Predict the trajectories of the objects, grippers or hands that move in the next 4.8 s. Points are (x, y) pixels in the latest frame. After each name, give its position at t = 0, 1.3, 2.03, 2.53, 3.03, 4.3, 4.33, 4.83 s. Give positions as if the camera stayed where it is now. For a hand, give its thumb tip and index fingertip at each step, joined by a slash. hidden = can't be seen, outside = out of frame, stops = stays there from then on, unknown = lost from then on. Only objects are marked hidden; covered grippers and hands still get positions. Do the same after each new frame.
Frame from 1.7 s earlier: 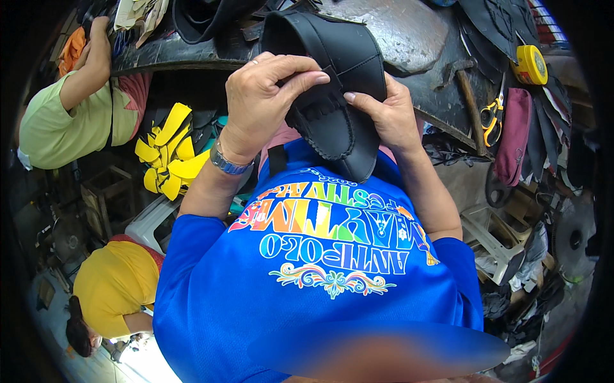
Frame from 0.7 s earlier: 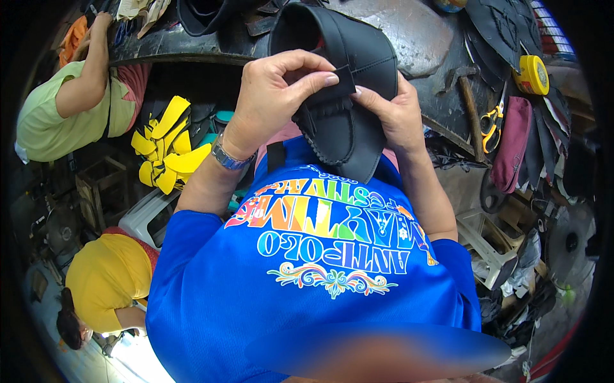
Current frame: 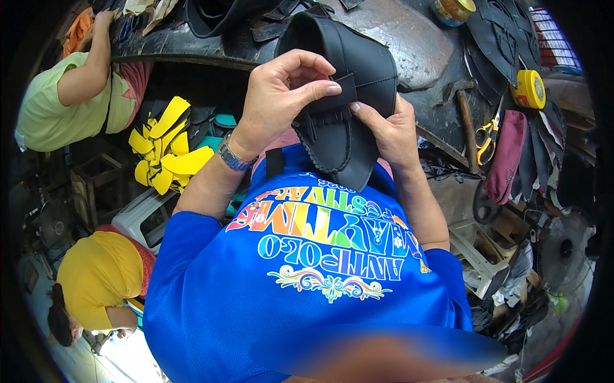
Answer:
black leather tasseled loafer upper: (343, 103) (344, 105) (345, 106) (346, 108) (345, 106) (350, 112) stops
left hand: (332, 88)/(331, 69) (342, 87)/(342, 77) (349, 82)/(342, 75) (344, 76)/(337, 70) (342, 74)/(335, 67) (345, 98)/(347, 67) (344, 97)/(347, 67) (341, 89)/(350, 65)
right hand: (353, 105)/(350, 89) (354, 109)/(348, 94) (355, 108)/(350, 92) (375, 105)/(354, 91) (363, 109)/(349, 89) (379, 78)/(361, 74) (379, 78)/(362, 74) (371, 78)/(356, 72)

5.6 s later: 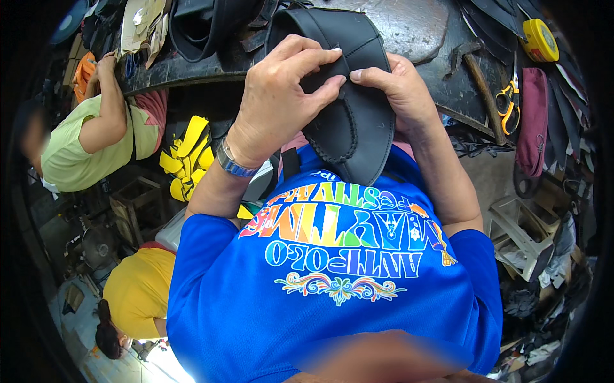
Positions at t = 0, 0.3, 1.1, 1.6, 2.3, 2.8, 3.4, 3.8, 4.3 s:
black leather tasseled loafer upper: (349, 100) (346, 99) (344, 103) (349, 103) (361, 107) (366, 104) (366, 96) (354, 93) (352, 86)
left hand: (335, 80)/(341, 52) (337, 77)/(337, 55) (341, 76)/(343, 54) (342, 73)/(345, 59) (348, 88)/(341, 75) (352, 83)/(349, 78) (349, 90)/(368, 69) (304, 91)/(272, 57) (305, 85)/(313, 70)
right hand: (355, 74)/(344, 65) (356, 76)/(345, 66) (356, 91)/(346, 68) (350, 85)/(348, 68) (368, 81)/(360, 74) (370, 75)/(361, 70) (373, 70)/(366, 62) (378, 67)/(371, 55) (399, 68)/(388, 48)

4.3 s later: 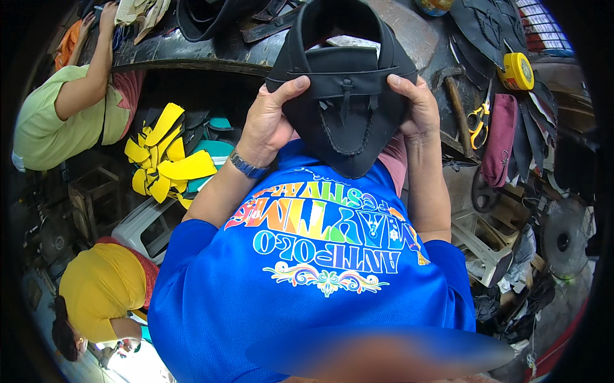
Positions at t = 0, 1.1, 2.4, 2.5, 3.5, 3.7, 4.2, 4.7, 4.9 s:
black leather tasseled loafer upper: (343, 90) (351, 91) (354, 92) (353, 89) (364, 31) outside (364, 13) (364, 23) (365, 24)
wooden-handled cobbler's hammer: (459, 105) (459, 105) (459, 105) (459, 105) (459, 105) (459, 105) (459, 105) (477, 83) (469, 43)
left hand: (301, 82)/(308, 70) (311, 70)/(323, 63) (307, 64)/(326, 63) (307, 61)/(327, 60) (297, 18)/(316, 20) outside outside (304, 1)/outside (305, 2)/outside
right hand: (390, 80)/(381, 62) (399, 87)/(382, 71) (400, 83)/(381, 69) (400, 81)/(382, 67) (409, 15)/(400, 5) (405, 19)/(404, 3) (356, 69)/(367, 33) (470, 87)/(480, 69) (440, 55)/(447, 38)

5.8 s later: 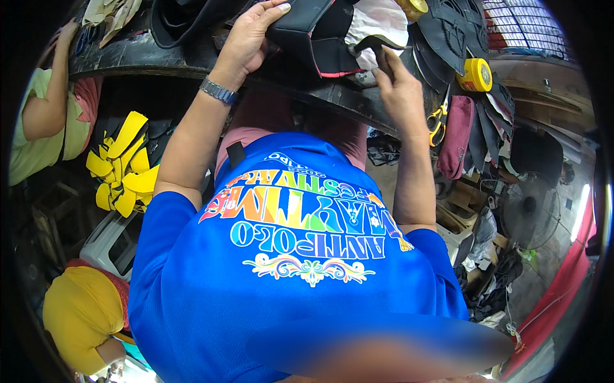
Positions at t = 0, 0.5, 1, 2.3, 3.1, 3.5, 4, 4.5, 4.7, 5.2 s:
black leather tasseled loafer upper: (334, 34) (320, 48) (314, 52) (327, 60) (323, 66) (325, 66) (331, 67) (335, 67) (330, 66) (344, 68)
wooden-handled cobbler's hammer: (384, 63) (385, 50) (362, 51) (392, 50) (357, 46) (373, 69) (403, 81) (434, 62) (369, 64) (397, 75)
left hand: (282, 8)/(289, 1) (236, 8)/(261, 5) (288, 10)/outside (301, 7)/outside (302, 8)/outside (300, 9)/outside (293, 1)/outside (299, 16)/outside (301, 17)/outside outside
right hand: (375, 70)/(384, 50) (376, 63)/(381, 41) (356, 61)/(355, 41) (385, 63)/(392, 39) (350, 58)/(352, 37) (365, 77)/(367, 60) (397, 85)/(408, 67) (406, 82)/(422, 62) (363, 80)/(369, 54) (392, 86)/(403, 61)

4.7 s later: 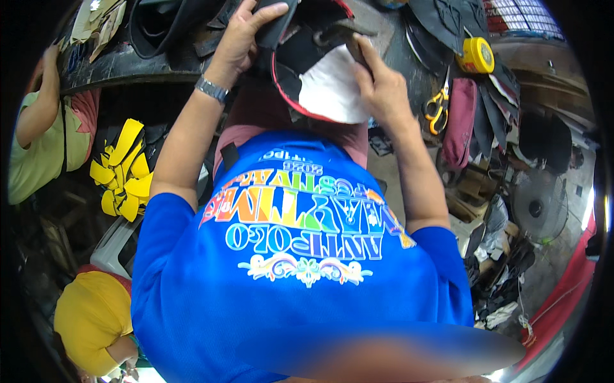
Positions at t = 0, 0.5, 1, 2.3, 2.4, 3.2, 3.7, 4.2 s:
black leather tasseled loafer upper: (317, 56) (332, 56) (341, 47) (350, 34) (349, 33) (345, 56) (335, 71) (333, 80)
wooden-handled cobbler's hammer: (356, 50) (387, 58) (371, 53) (422, 82) (416, 80) (425, 107) stops
left hand: (280, 9)/outside outside outside outside outside (298, 27)/(315, 28) (316, 53)/(326, 44) (315, 53)/(326, 51)
right hand: (353, 67)/(357, 39) (384, 70)/(393, 44) (369, 74)/(376, 49) (408, 86)/(423, 70) (407, 88)/(422, 72) (394, 56)/(377, 41) (377, 57)/(395, 25) (352, 56)/(351, 49)

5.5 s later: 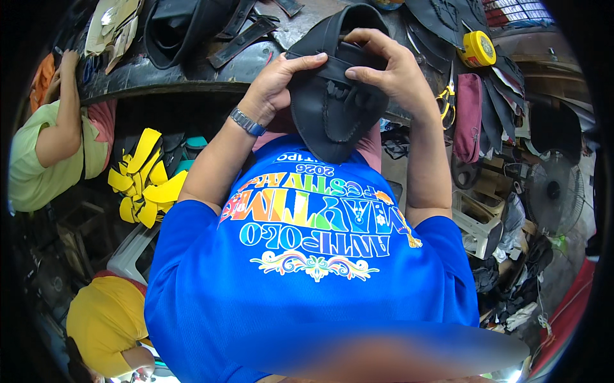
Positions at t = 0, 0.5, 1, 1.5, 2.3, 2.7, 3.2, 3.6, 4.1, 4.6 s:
black leather tasseled loafer upper: (338, 86) (335, 80) (329, 82) (325, 87) (278, 11) (325, 29) (317, 29) (318, 27) (324, 22) outside
wooden-handled cobbler's hammer: (425, 98) (425, 98) (425, 98) (425, 98) (412, 78) (415, 81) (365, 59) (365, 48) (383, 26) (411, 77)
left hand: (321, 57)/(329, 55) (305, 55)/(316, 54) (298, 62)/(306, 53) (283, 70)/(297, 65) (287, 27)/(288, 13) (323, 65)/(335, 56) (322, 67)/(330, 61) (321, 65)/(332, 58) (330, 59)/(332, 56) outside
right hand: (350, 74)/(347, 43) (362, 95)/(387, 63) (379, 79)/(375, 52) (380, 88)/(359, 72) (402, 83)/(414, 65) (413, 92)/(421, 78) (371, 75)/(369, 49) (369, 64)/(372, 39) (387, 43)/(386, 24) (408, 87)/(418, 69)

